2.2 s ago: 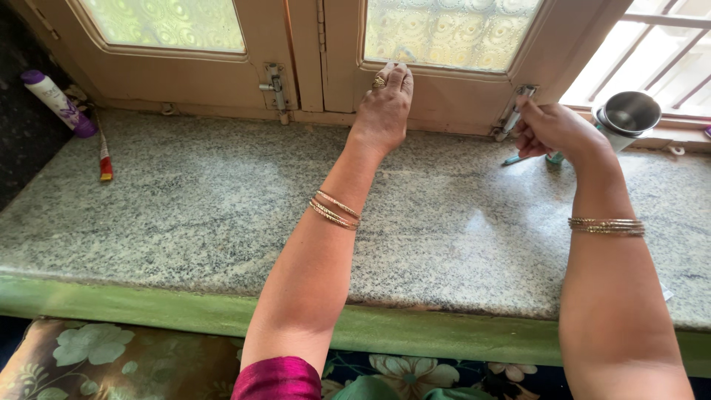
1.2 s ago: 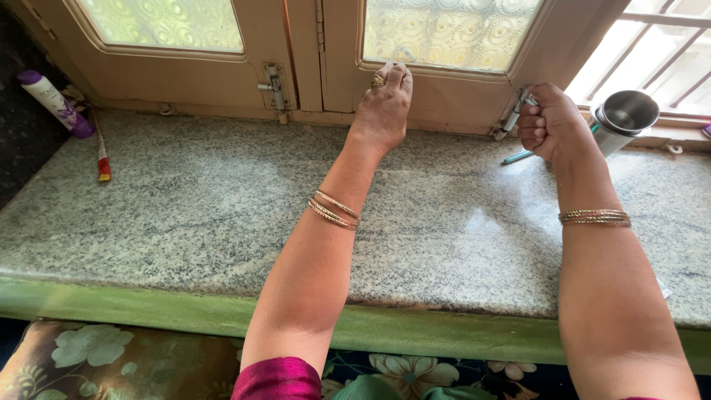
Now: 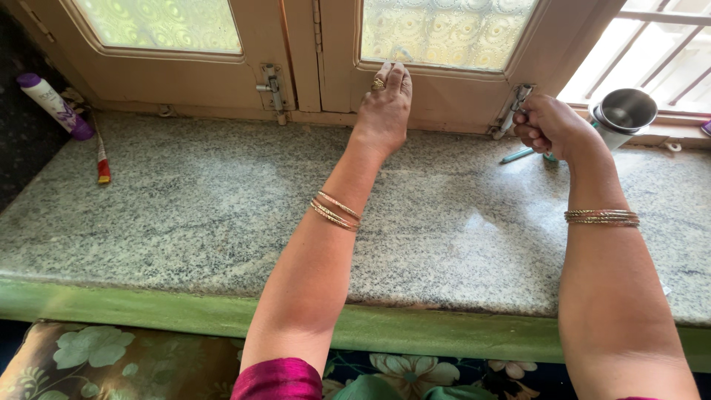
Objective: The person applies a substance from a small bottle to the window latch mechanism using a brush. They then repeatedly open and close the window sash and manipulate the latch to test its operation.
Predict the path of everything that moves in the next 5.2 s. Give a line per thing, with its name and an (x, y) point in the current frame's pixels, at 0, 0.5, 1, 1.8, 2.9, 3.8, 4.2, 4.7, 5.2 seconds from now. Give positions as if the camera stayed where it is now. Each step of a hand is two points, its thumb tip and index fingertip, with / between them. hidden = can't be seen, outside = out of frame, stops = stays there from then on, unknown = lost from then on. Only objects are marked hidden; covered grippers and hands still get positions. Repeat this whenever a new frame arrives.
left hand: (388, 108)/(401, 63) (390, 122)/(404, 63) stops
right hand: (527, 104)/(528, 121) (522, 108)/(522, 126) (521, 107)/(525, 140) (540, 77)/(519, 122) (535, 81)/(540, 105) (549, 76)/(526, 126) (529, 88)/(525, 124) (531, 89)/(532, 137) (521, 104)/(526, 130)

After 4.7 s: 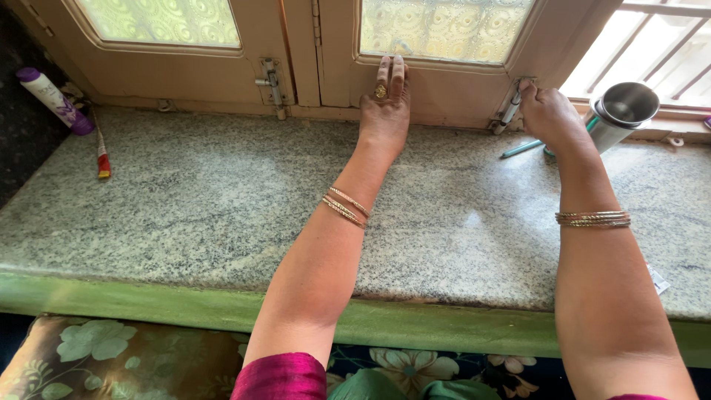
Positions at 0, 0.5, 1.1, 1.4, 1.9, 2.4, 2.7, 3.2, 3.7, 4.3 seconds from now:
brown window sash with patterned glass: (170, 48) (170, 48) (170, 48) (170, 48) (170, 48) (170, 48) (170, 48) (170, 48) (170, 48) (151, 28)
left hand: (387, 117)/(402, 61) (388, 117)/(400, 62) (387, 121)/(401, 61) (397, 119)/(402, 58) (262, 89)/(227, 69) (273, 92)/(246, 83) (278, 92)/(248, 82) (285, 78)/(264, 98) (267, 59)/(279, 94) (268, 66)/(271, 103)
right hand: (526, 81)/(527, 129) (516, 96)/(521, 123) (515, 101)/(523, 125) (501, 112)/(521, 105) (484, 139)/(513, 154) (477, 148)/(502, 159) (476, 151)/(500, 161) stops

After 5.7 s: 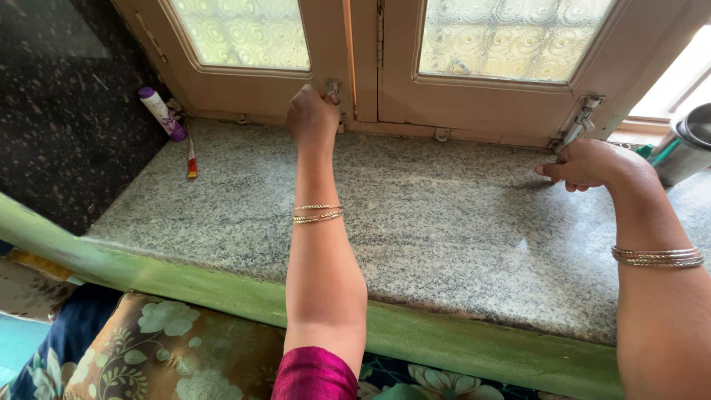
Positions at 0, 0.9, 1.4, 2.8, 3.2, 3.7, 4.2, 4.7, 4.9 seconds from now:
left hand: (333, 96)/(322, 102) (332, 102)/(330, 102) (340, 109)/(336, 112) (324, 93)/(320, 100) stops
right hand: (537, 171)/(568, 183) (537, 173)/(567, 186) (538, 172)/(566, 184) (577, 160)/(594, 163) (566, 141)/(601, 153) (568, 125)/(592, 147) (600, 102)/(576, 142) (610, 92)/(583, 135) (595, 96)/(589, 130)

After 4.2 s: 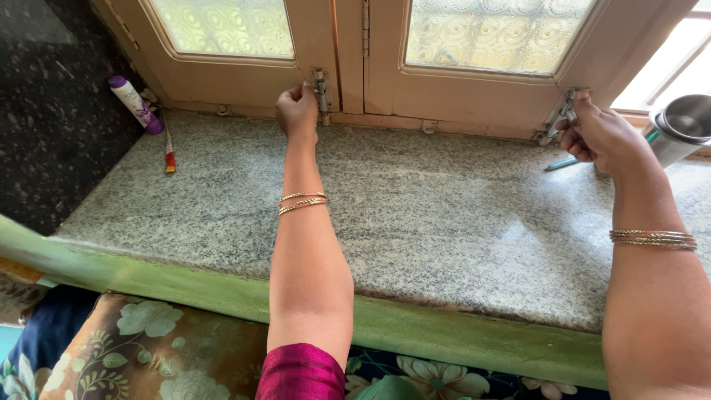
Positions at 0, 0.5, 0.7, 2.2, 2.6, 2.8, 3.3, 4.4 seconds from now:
right hand: (583, 92)/(560, 133) (593, 83)/(567, 125) (578, 87)/(572, 121) (592, 103)/(609, 121) (581, 101)/(606, 108) (574, 107)/(606, 109) (571, 112)/(599, 110) (554, 99)/(578, 130)

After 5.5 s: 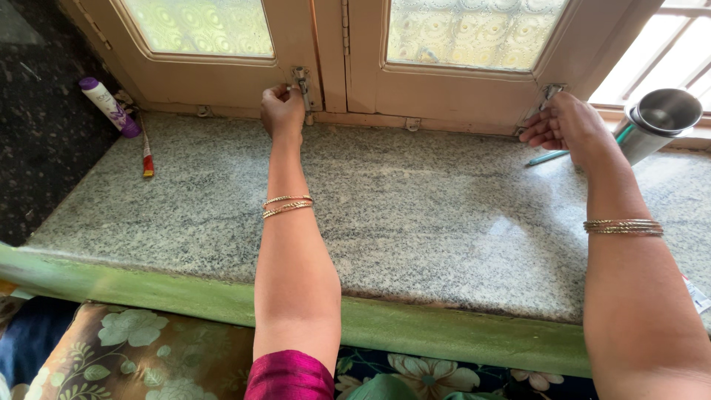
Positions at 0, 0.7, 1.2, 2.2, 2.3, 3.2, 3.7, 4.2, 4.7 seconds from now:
brown window sash with patterned glass: (207, 52) (207, 52) (207, 52) (207, 52) (207, 52) (207, 52) (207, 52) (206, 45) (201, 36)
left hand: (296, 86)/(287, 89) (301, 85)/(291, 87) (305, 86)/(292, 88) (296, 89)/(290, 98) (299, 89)/(292, 99) (304, 67)/(306, 110) (303, 70)/(307, 96) (300, 68)/(297, 96) (289, 76)/(289, 92)
right hand: (551, 102)/(529, 125) (556, 100)/(566, 122) (550, 122)/(568, 122) (530, 142)/(555, 125) (530, 142)/(556, 124) (531, 144)/(561, 120) (535, 146)/(567, 120) (533, 145)/(565, 113) (531, 157)/(555, 172)

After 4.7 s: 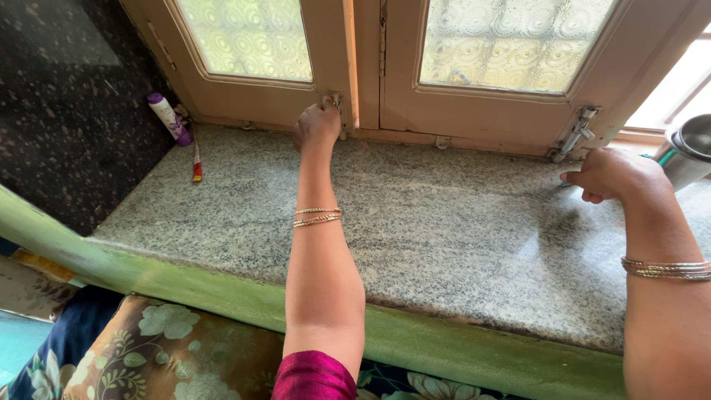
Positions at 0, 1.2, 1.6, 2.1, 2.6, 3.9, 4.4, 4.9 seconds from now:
brown window sash with patterned glass: (251, 61) (234, 58) (218, 66) (195, 87) (187, 89) stops
metal window latch bolt: (337, 113) hidden (222, 187) stops
left hand: (325, 96)/(324, 110) (336, 65)/(288, 40) (316, 59)/(293, 36) (353, 60)/(346, 40) (335, 122)/(344, 124) (369, 116)/(359, 112) (370, 119)/(362, 110) (372, 120)/(366, 113)
right hand: (563, 179)/(588, 195) (558, 182)/(589, 197) (557, 182)/(588, 197) (559, 183)/(588, 196) (556, 185)/(585, 198) (576, 134)/(591, 162) (566, 146)/(589, 158) (563, 152)/(598, 164)

